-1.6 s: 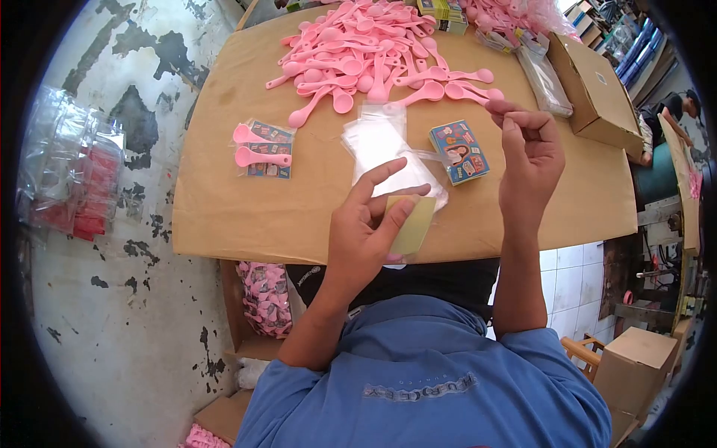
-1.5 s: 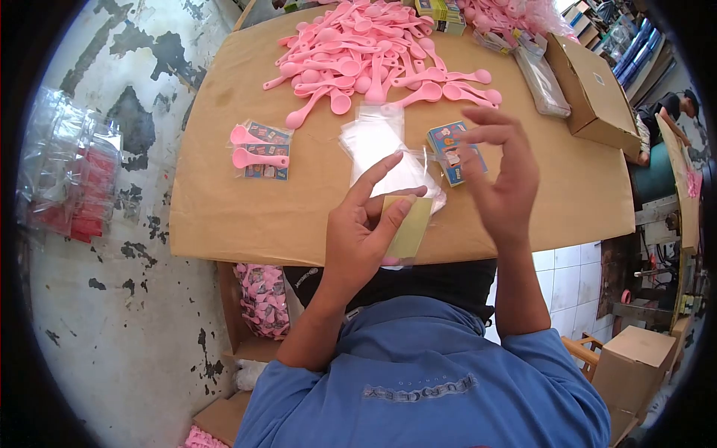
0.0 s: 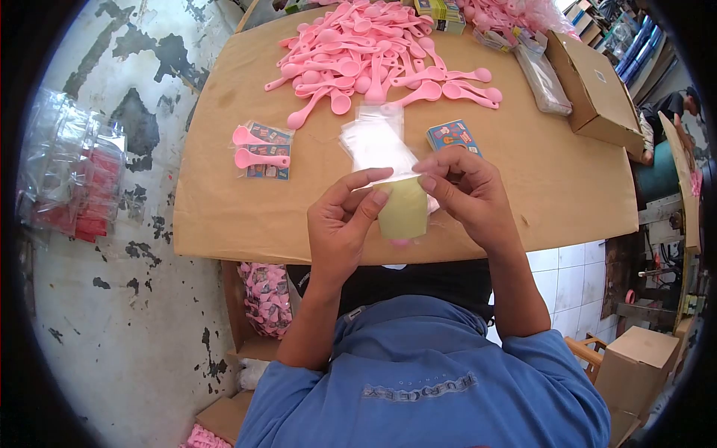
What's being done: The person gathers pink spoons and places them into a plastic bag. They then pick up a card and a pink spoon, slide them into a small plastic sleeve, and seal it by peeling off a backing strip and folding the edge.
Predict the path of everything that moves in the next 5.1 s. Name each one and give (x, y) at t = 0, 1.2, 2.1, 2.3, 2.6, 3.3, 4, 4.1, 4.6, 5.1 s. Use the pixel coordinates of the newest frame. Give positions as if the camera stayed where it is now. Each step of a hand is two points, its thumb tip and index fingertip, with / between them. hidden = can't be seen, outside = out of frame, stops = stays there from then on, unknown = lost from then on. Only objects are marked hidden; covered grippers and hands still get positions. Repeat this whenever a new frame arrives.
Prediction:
packaged pink spoon with card: (402, 211) (261, 154) (248, 154) stops
blue illustrated card: (453, 139) (453, 139) (492, 118) (394, 163) (382, 179) (406, 189) (364, 176) (365, 181) (345, 203) (321, 193)
clear plastic sleeve: hidden (377, 155) (349, 144) (333, 151) (307, 151) (373, 162) (348, 163) (350, 167) (369, 201) (335, 198)
left hand: (380, 194)/(384, 178) (267, 163)/(254, 138) (346, 165)/(345, 173) (335, 163)/(337, 173) (300, 166)/(300, 160) (363, 173)/(368, 154) (386, 189)/(392, 165) (377, 188)/(374, 152) (341, 176)/(320, 129) (292, 164)/(303, 144)
right hand: (427, 183)/(419, 177) (467, 160)/(468, 148) (497, 130)/(490, 131) (419, 177)/(414, 173) (410, 187)/(411, 181) (415, 192)/(411, 188) (402, 181)/(397, 174) (401, 187)/(397, 181) (387, 206)/(407, 210) (421, 203)/(420, 197)

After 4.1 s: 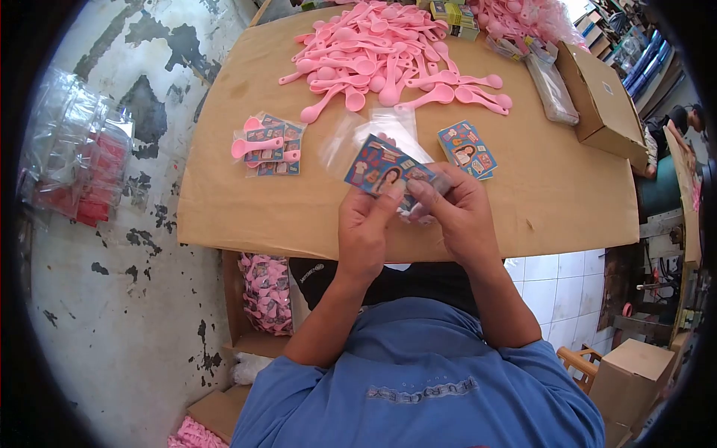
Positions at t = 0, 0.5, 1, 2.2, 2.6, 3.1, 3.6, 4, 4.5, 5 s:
blue illustrated card: (387, 171) (381, 189) (338, 186) (336, 164) (351, 169) (343, 169) (393, 182) (399, 199) (414, 224) (403, 210)
clear plastic sleeve: (367, 160) (387, 194) (350, 191) (350, 175) (360, 176) (355, 186) (411, 194) (398, 196) (414, 219) (403, 208)
pink plastic spoon: (478, 100) (478, 100) (478, 100) (350, 173) (357, 173) (339, 166) (387, 174) (401, 233) hidden hidden
left hand: (391, 183)/(389, 148) (358, 168)/(338, 122) (307, 155)/(318, 136) (290, 147)/(318, 124) (318, 144)/(347, 124) (324, 138)/(349, 123) (351, 146)/(379, 136) (399, 177)/(391, 142) (415, 200)/(401, 147) (400, 190)/(398, 165)
right hand: (414, 183)/(410, 178) (400, 201)/(418, 206) (433, 201)/(433, 194) (391, 190)/(391, 174) (393, 195)/(400, 174) (415, 234)/(413, 221) (422, 200)/(403, 182) (426, 175)/(436, 134) (421, 158)/(421, 142) (508, 125)/(510, 116)

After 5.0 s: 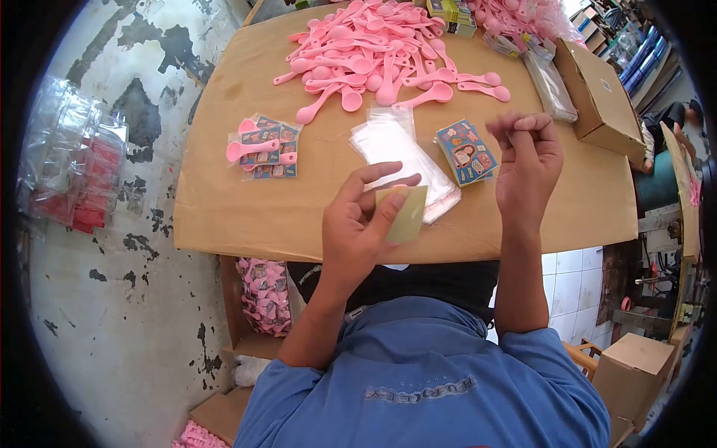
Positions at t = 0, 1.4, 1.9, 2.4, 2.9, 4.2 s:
blue illustrated card: (403, 214) (409, 199) (272, 139) stops
clear plastic sleeve: (403, 212) (409, 200) (272, 140) stops
blue illustrated card: (466, 150) (466, 150) (466, 150) (466, 150) (466, 150) (421, 184)
clear plastic sleeve: hidden hidden hidden (389, 157) (360, 142) (394, 157)
left hand: (401, 193)/(398, 167) (394, 207)/(387, 166) (266, 157)/(266, 123) (367, 174)/(353, 172) (362, 159)/(357, 159) (393, 162)/(397, 142)
right hand: (510, 126)/(512, 117) (428, 187)/(425, 155) (454, 235)/(447, 223) (565, 180)/(570, 167) (488, 156)/(500, 148) (442, 182)/(436, 178)

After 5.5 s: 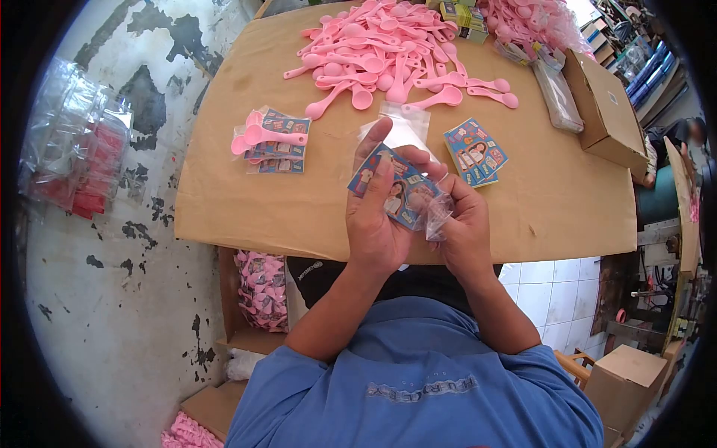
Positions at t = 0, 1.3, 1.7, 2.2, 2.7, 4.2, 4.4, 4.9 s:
blue illustrated card: (394, 186) (295, 169) (324, 165) (374, 177) (366, 176) (436, 230) (428, 229) (415, 210)
clear plastic sleeve: (404, 195) (314, 173) (340, 172) (384, 186) (377, 194) (437, 226) (428, 227) (415, 205)
pink plastic spoon: (497, 96) (496, 146) (421, 182) (373, 171) (366, 171) hidden hidden (420, 179)
left hand: (378, 165)/(376, 120) (256, 154)/(272, 130) (273, 149)/(295, 123) (339, 148)/(366, 128) (349, 140)/(375, 123) (440, 207)/(434, 156) (435, 203)/(423, 161) (404, 182)/(410, 165)
right hand: (416, 201)/(429, 204) (530, 131)/(528, 118) (467, 185)/(468, 182) (415, 201)/(428, 181) (443, 221)/(437, 194) (454, 159)/(457, 149) (503, 137)/(509, 129) (438, 185)/(432, 176)

